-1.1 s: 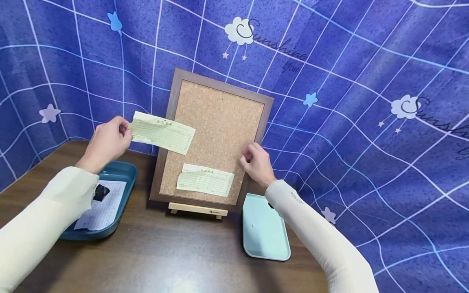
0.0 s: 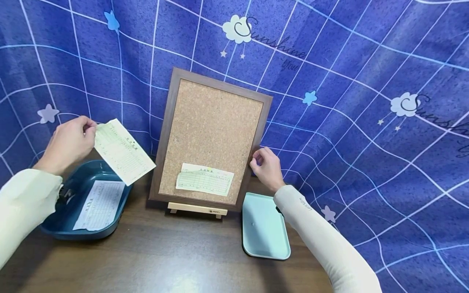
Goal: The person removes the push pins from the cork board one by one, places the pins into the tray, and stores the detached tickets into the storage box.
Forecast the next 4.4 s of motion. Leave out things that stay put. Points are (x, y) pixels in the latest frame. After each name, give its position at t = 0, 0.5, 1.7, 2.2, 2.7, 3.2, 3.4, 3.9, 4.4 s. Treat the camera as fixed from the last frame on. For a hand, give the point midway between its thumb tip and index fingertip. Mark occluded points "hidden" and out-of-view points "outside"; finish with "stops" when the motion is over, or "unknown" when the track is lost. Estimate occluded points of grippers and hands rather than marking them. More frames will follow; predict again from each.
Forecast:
pale green paper ticket: (124, 151) (107, 163) (93, 192) (100, 195) (109, 197) (104, 194) (106, 195) (107, 195) (110, 202)
small clear push pin: (252, 159) (262, 160) (263, 180) (260, 194) (258, 201) (257, 205) (257, 208) stops
left hand: (88, 126) (81, 132) (89, 158) (98, 163) stops
right hand: (250, 159) (258, 160) (259, 181) (255, 194) (253, 201) (253, 205) (252, 208) stops

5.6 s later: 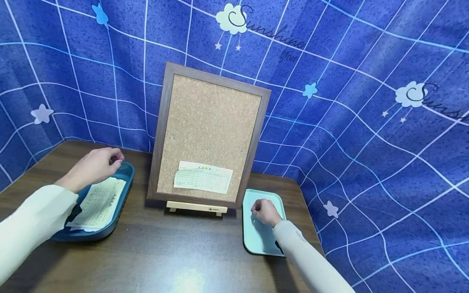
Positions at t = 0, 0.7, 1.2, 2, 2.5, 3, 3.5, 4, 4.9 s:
left hand: (117, 162) (121, 164) (122, 165) (127, 170) (138, 172) (147, 173) (156, 175) (167, 175) (174, 173)
right hand: (249, 211) (251, 204) (250, 195) (250, 185) (239, 177) (224, 175) (210, 173) (203, 171) (201, 168)

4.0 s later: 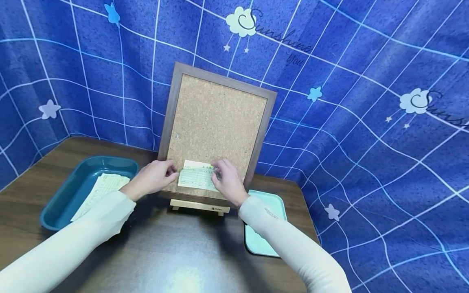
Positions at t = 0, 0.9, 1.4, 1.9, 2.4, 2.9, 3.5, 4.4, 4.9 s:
pale green paper ticket: (206, 176) (206, 176) (205, 176) (204, 175) (205, 175) (205, 176) (202, 175) (182, 168) (169, 164)
small clear push pin: (210, 165) (210, 165) (209, 165) (209, 166) (209, 165) (210, 167) (212, 169) (221, 173) (226, 174)
left hand: (172, 173) (179, 172) (178, 172) (178, 171) (178, 172) (178, 172) (174, 171) (149, 164) (136, 160)
right hand: (208, 170) (206, 168) (205, 168) (205, 168) (205, 168) (205, 169) (207, 171) (216, 174) (221, 175)

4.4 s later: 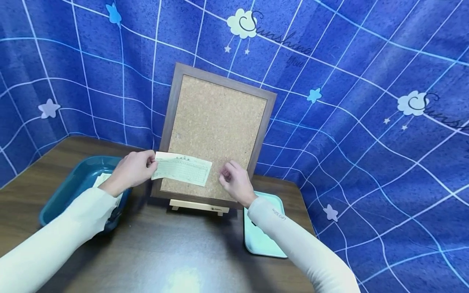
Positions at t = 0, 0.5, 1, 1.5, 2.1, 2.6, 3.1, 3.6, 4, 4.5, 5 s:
pale green paper ticket: (182, 168) (169, 164) (155, 162) (137, 164) (118, 166) (101, 180) (95, 185) (100, 193) (103, 195) stops
small clear push pin: (221, 173) (226, 174) (230, 176) (237, 182) (242, 187) (248, 192) (252, 196) (255, 203) (256, 208) (253, 210) (251, 212)
left hand: (149, 164) (136, 160) (120, 155) (103, 154) (87, 148) (84, 152) (86, 157) (101, 165) (103, 166) (101, 163) (105, 160)
right hand: (216, 174) (221, 175) (226, 177) (234, 182) (239, 187) (244, 192) (248, 197) (250, 203) (251, 208) (248, 211) (247, 212)

